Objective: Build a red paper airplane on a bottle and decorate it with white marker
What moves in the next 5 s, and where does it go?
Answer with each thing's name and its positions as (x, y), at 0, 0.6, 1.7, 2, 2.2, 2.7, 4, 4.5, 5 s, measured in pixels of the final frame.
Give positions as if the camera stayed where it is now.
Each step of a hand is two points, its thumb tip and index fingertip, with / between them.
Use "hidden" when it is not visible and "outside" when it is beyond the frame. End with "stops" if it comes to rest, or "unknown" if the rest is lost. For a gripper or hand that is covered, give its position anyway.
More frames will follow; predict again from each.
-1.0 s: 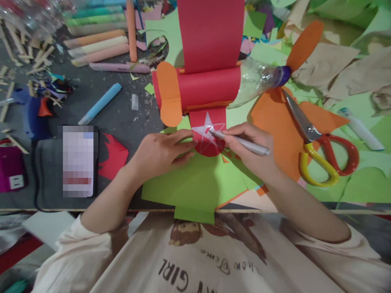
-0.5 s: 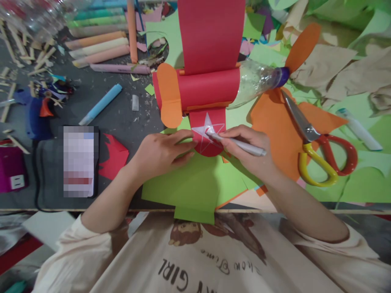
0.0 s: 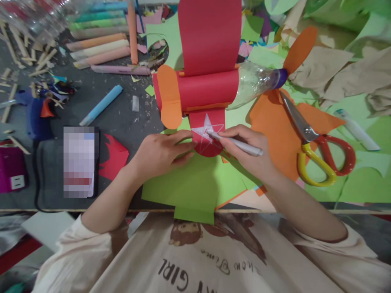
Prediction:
white marker: (237, 144) (236, 144) (253, 137) (251, 134) (247, 140) (236, 146) (234, 153) (235, 153) (237, 148)
right hand: (218, 140)/(219, 144) (218, 140)/(217, 142) (227, 130)/(231, 138) (232, 130)/(230, 129) (223, 139)/(223, 136) (214, 144)/(217, 146) (214, 152)/(216, 158) (213, 153)/(216, 158) (213, 145)/(219, 150)

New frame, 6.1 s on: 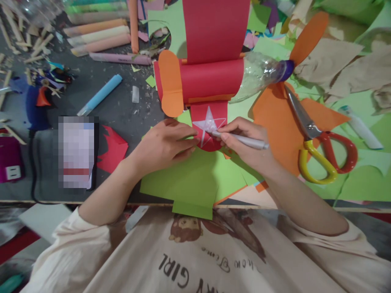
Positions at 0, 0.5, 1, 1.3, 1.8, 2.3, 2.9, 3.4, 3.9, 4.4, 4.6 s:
right hand: (217, 135)/(221, 140) (218, 136)/(222, 141) (216, 140)/(223, 147) (218, 137)/(222, 143) (218, 140)/(224, 148) (218, 137)/(225, 146) (218, 137)/(226, 147) stops

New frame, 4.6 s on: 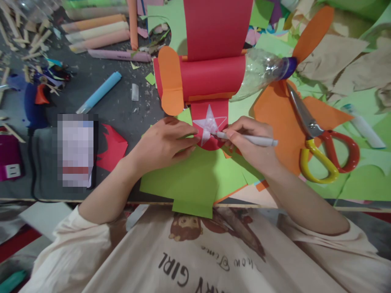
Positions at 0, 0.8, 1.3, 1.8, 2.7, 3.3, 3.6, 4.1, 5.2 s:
white marker: (246, 138) (248, 139) (248, 138) (246, 138) (241, 149) (240, 152) stops
right hand: (223, 134)/(229, 144) (227, 135)/(230, 143) (222, 131)/(227, 143) (222, 132)/(229, 142) (221, 142)/(226, 149) (221, 146)/(224, 155) stops

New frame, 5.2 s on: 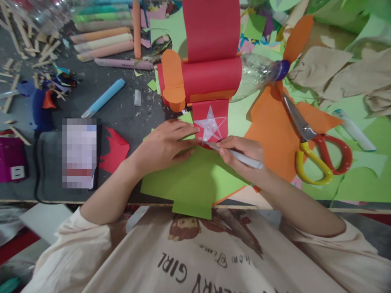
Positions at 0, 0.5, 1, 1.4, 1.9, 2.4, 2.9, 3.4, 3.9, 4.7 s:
white marker: (236, 155) (257, 131) (245, 127) (245, 127) (247, 127) (257, 123) (257, 114) (227, 120) (233, 116) (249, 115)
red paper and bottle airplane: (214, 77) (214, 82) (214, 83) (214, 84) (214, 83) (214, 84) (213, 86) stops
right hand: (220, 149)/(220, 157) (241, 119)/(239, 129) (221, 120)/(228, 131) (220, 122)/(227, 131) (223, 123)/(229, 133) (234, 115)/(239, 127) (233, 106)/(239, 119) (204, 115)/(216, 126) (208, 115)/(217, 123) (224, 111)/(231, 123)

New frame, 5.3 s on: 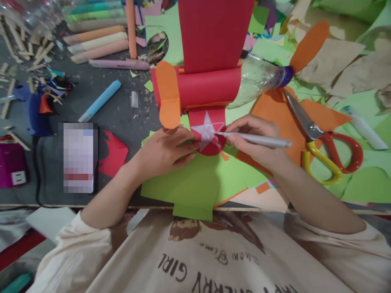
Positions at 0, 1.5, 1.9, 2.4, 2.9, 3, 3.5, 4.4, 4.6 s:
white marker: (255, 139) (263, 137) (249, 143) (253, 140) (252, 139) (248, 144) (256, 132) (250, 137) (255, 135)
right hand: (222, 137)/(226, 138) (227, 141)/(239, 147) (221, 143)/(228, 148) (224, 136)/(231, 144) (222, 137)/(228, 145) (220, 140)/(227, 148) (223, 129)/(238, 137) (222, 137)/(232, 143) (223, 137)/(235, 142)

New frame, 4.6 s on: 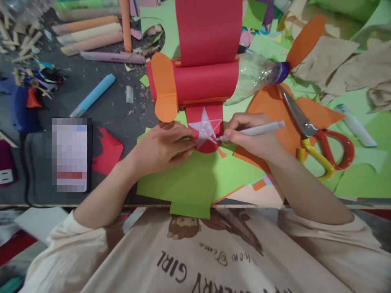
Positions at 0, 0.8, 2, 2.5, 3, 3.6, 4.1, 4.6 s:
white marker: (252, 132) (249, 131) (250, 130) (251, 130) (249, 131) (255, 129) (248, 125) (246, 127)
right hand: (220, 134)/(232, 139) (219, 132)/(230, 138) (224, 130)/(232, 135) (220, 132)/(230, 136) (218, 131)/(230, 137) (224, 134)/(238, 140) (217, 122)/(223, 127) (217, 124)/(224, 130)

